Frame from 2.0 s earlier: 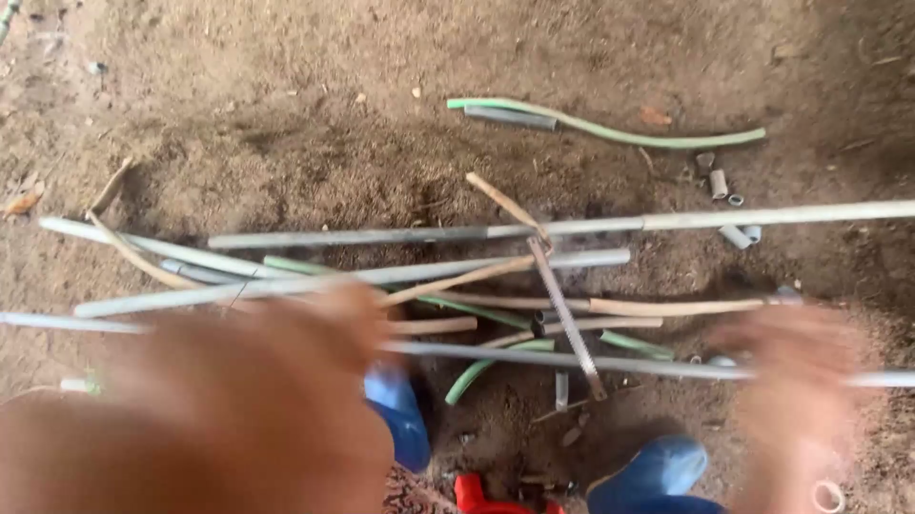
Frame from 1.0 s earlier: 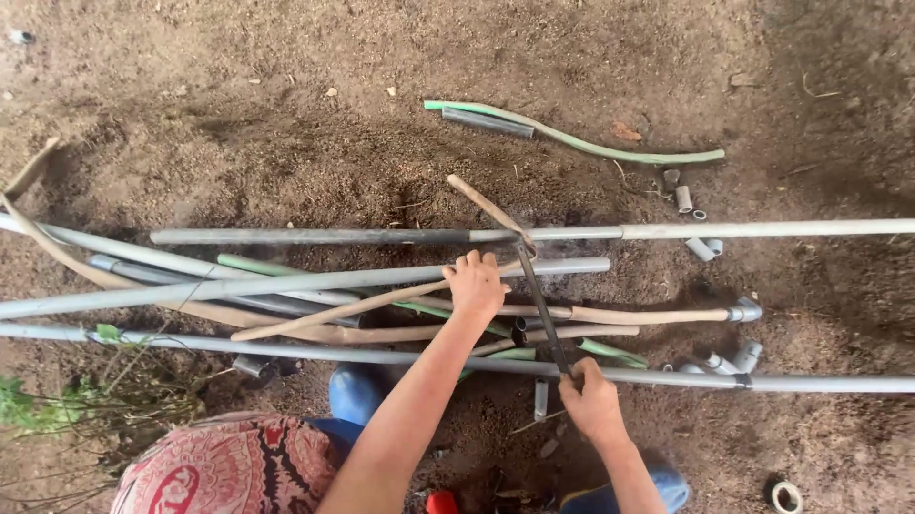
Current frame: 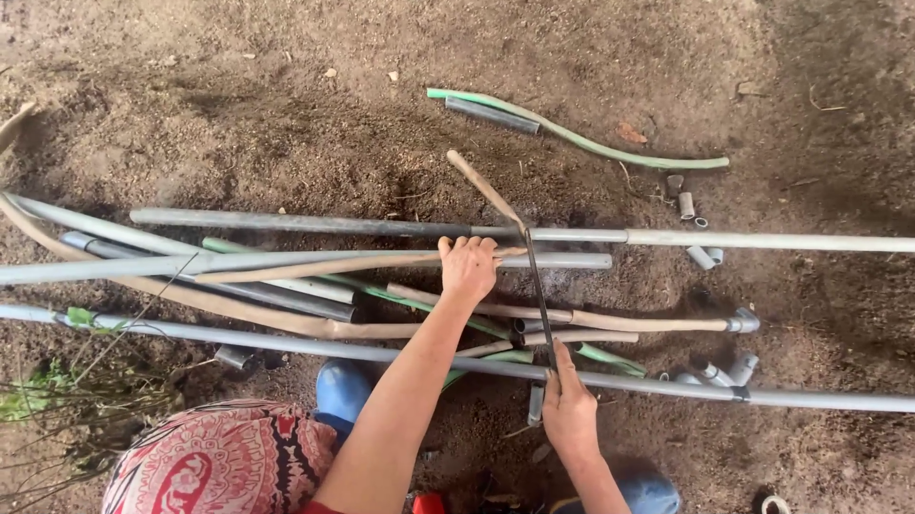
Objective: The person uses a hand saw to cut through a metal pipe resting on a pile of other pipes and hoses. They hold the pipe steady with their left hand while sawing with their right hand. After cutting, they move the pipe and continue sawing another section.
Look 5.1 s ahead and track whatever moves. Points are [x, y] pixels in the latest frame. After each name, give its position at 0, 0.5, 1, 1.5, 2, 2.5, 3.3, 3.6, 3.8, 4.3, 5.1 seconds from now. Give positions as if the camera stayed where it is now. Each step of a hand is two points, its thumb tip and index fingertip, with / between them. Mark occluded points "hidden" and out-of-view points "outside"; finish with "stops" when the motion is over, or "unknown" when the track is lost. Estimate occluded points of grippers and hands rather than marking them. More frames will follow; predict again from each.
metal hacksaw blade: [542, 306] [526, 308] [525, 310] [524, 306] [518, 295] [520, 291] [517, 281] [515, 281] [522, 298] stops
right hand: [548, 378]/[557, 343] [537, 378]/[544, 342] [538, 378]/[544, 343] [536, 382]/[542, 345] [531, 358]/[534, 324] [535, 352]/[530, 319] [539, 346]/[530, 312] [537, 343]/[528, 306] [543, 363]/[533, 326] stops

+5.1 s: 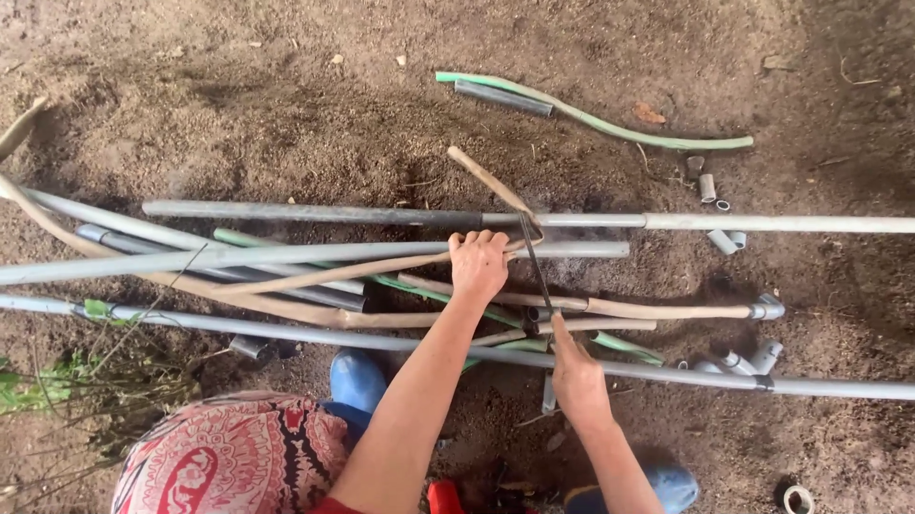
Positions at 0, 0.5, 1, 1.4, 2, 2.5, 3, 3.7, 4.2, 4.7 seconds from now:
metal hacksaw blade: [545, 291] [543, 287] [536, 275] [535, 280] [544, 292] [544, 294] [539, 276] [546, 291] [621, 292] [654, 356]
bent tan pipe: [410, 261] [412, 262] [409, 263] [410, 265] [411, 263] [413, 266] [412, 262] [412, 260] [412, 262] [467, 286]
left hand: [503, 254]/[504, 245] [506, 256]/[502, 247] [505, 256]/[502, 248] [503, 257]/[502, 247] [505, 259]/[503, 250] [507, 257]/[506, 248] [505, 257]/[504, 246] [505, 254]/[503, 244] [505, 258]/[509, 246] [579, 309]/[585, 290]
right hand: [561, 348]/[559, 314] [557, 339]/[550, 305] [554, 337]/[546, 302] [553, 342]/[546, 307] [558, 355]/[554, 320] [556, 354]/[555, 321] [555, 337]/[550, 301] [561, 355]/[558, 321] [619, 349]/[628, 320] [640, 332]/[620, 310]

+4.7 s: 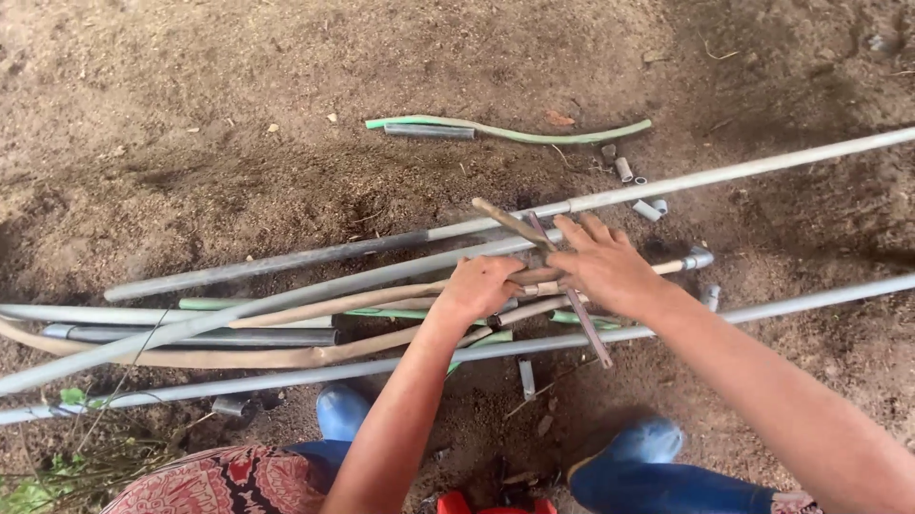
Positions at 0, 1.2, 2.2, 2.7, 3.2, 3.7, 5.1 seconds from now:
metal hacksaw blade: [570, 290] [570, 290] [547, 288] [494, 272] [489, 278] [481, 262] [477, 266]
bent tan pipe: [422, 290] [415, 284] [381, 278] [373, 282] stops
left hand: [521, 286]/[524, 270] [495, 272]/[502, 265] [446, 255]/[453, 243] [446, 257]/[454, 251] stops
right hand: [569, 287]/[550, 275] [555, 256]/[559, 237] [577, 348]/[575, 338] [523, 336]/[525, 314] [533, 353]/[519, 309] [525, 339]/[507, 293] [519, 336]/[503, 295]

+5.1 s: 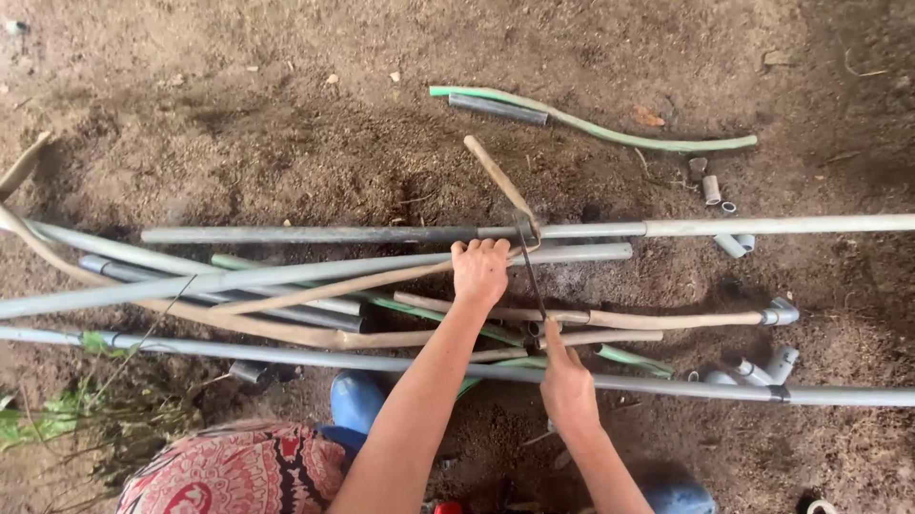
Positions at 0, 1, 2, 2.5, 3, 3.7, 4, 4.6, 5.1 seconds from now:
metal hacksaw blade: [536, 291] [535, 280] [537, 294] [539, 288] [536, 280] [539, 296] [531, 276] [539, 286] [531, 271]
right hand: [561, 364]/[552, 317] [552, 341]/[543, 293] [559, 365]/[546, 319] [555, 359]/[540, 320] [557, 348]/[545, 304] [559, 359]/[550, 315] [554, 351]/[542, 310] [560, 352]/[547, 307] [555, 338]/[544, 293]

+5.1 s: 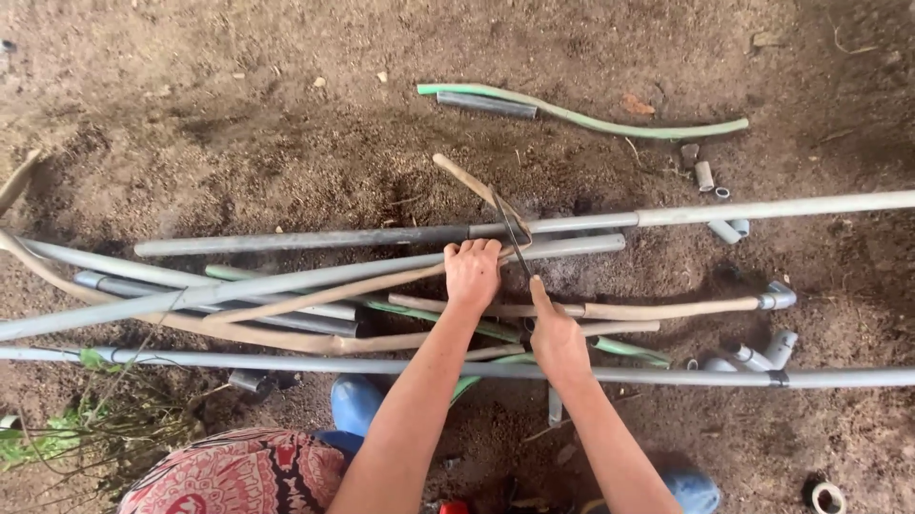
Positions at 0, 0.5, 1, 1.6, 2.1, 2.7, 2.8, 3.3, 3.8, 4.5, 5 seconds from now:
metal hacksaw blade: [523, 264] [524, 265] [527, 280] [525, 274] [522, 262] [532, 289] [522, 269] [521, 271] [529, 289] [524, 283] [519, 280]
right hand: [552, 330]/[538, 286] [548, 334]/[535, 290] [553, 345]/[531, 314] [552, 344]/[540, 300] [548, 333]/[533, 291] [557, 352]/[540, 312] [550, 335]/[536, 292] [545, 343]/[531, 299] [551, 356]/[536, 312] [549, 352]/[537, 312] [545, 349]/[527, 312]

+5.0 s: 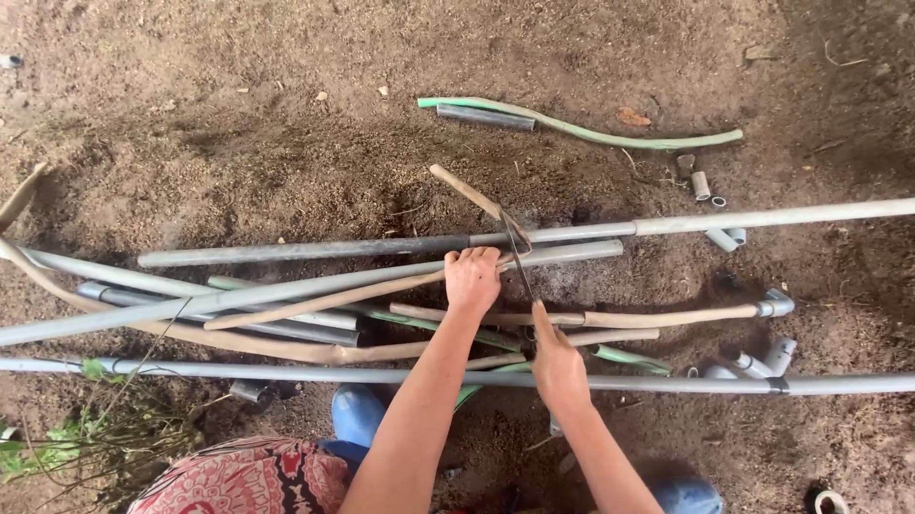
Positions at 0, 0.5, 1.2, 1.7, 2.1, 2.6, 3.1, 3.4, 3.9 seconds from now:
metal hacksaw blade: [525, 283] [530, 294] [523, 273] [532, 290] [528, 288] [544, 277] [603, 254] [575, 250] [559, 322]
bent tan pipe: [402, 283] [402, 282] [403, 280] [405, 279] [400, 277] [384, 250] [415, 101] [404, 143] hidden
left hand: [492, 266]/[494, 262] [494, 266]/[496, 259] [497, 265]/[496, 256] [498, 266]/[496, 256] [495, 265]/[492, 255] [479, 228]/[482, 226] [505, 141]/[541, 146] [527, 179]/[540, 170] [533, 294]/[511, 245]
right hand: [550, 352]/[532, 315] [556, 362]/[536, 327] [550, 342]/[536, 304] [548, 363]/[542, 314] [545, 359]/[542, 314] [563, 345]/[569, 299] [571, 370]/[600, 321] [564, 338]/[583, 289] [554, 400]/[575, 350]

